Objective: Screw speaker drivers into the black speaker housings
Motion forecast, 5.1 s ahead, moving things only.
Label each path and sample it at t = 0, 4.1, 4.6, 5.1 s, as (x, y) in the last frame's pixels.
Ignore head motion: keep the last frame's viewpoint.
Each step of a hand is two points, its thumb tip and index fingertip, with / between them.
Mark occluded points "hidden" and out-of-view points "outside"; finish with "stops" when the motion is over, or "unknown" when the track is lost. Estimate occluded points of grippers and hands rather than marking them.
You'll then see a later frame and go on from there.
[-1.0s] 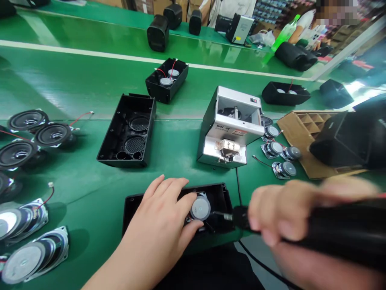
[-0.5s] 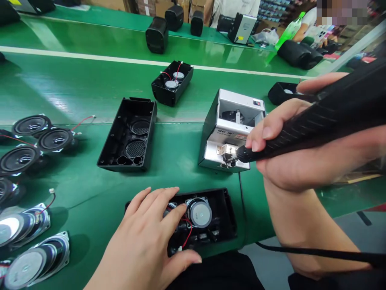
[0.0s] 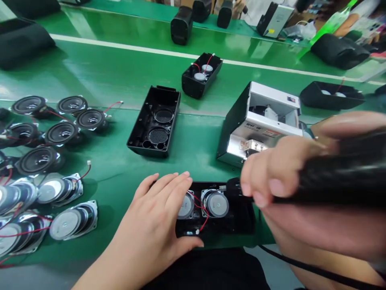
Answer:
left hand: (193, 235)/(193, 182) (166, 211)/(175, 195) (169, 211)/(180, 195) (174, 214)/(182, 197)

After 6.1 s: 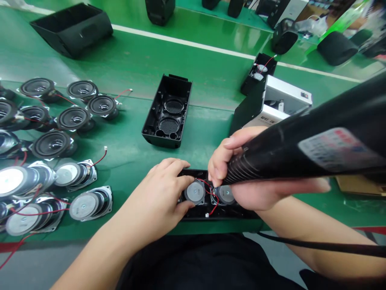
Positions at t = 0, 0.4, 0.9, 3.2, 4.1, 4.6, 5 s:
black electric screwdriver: (308, 145) (318, 127) hidden hidden hidden outside outside
black speaker housing: (211, 196) (211, 196) (209, 194) (211, 195) (206, 196) (223, 196) (224, 196)
left hand: (188, 200)/(196, 186) (189, 199)/(197, 184) (183, 193)/(192, 178) (191, 202)/(192, 190) (182, 199)/(191, 190) (195, 196)/(207, 181) (195, 200)/(200, 170)

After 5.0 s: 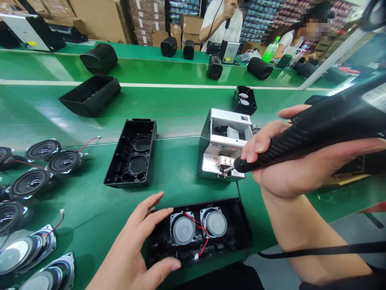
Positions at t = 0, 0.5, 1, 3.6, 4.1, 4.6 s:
black electric screwdriver: (317, 129) (313, 129) (310, 128) hidden (295, 141) hidden
black speaker housing: (198, 234) (197, 234) (198, 233) (198, 232) (199, 233) (188, 239)
left hand: (170, 247)/(169, 211) (179, 271)/(169, 210) (179, 277)/(169, 211) (179, 265)/(156, 199) (180, 271)/(155, 198) (186, 283)/(158, 197)
right hand: outside/(278, 117) (382, 122)/(270, 113) (385, 120)/(269, 115) unknown

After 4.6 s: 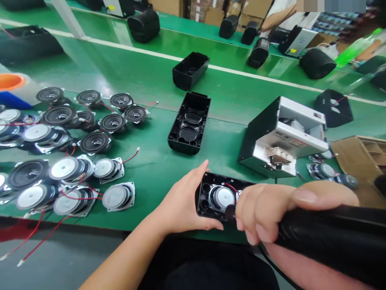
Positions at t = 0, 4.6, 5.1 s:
black speaker housing: (232, 201) (181, 61) (181, 61)
left hand: (222, 233)/(208, 160) (132, 148)/(131, 137) (140, 170)/(136, 152)

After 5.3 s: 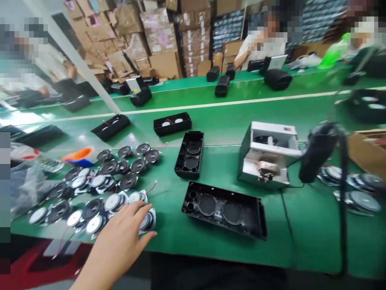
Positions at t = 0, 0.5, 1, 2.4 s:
speaker driver with red wire: (147, 220) (161, 227) (161, 227) (211, 199)
speaker driver with red wire: (348, 157) (304, 240) (287, 232) (230, 204)
left hand: (149, 225)/(151, 206) (163, 228)/(160, 212) (161, 240)/(172, 221) (203, 204)/(213, 202)

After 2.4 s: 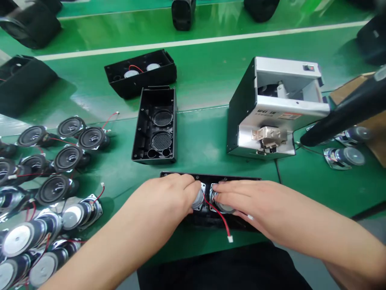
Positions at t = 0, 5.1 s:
speaker driver with red wire: (223, 199) (237, 196)
left hand: (184, 201)/(198, 196) (230, 203)/(238, 185)

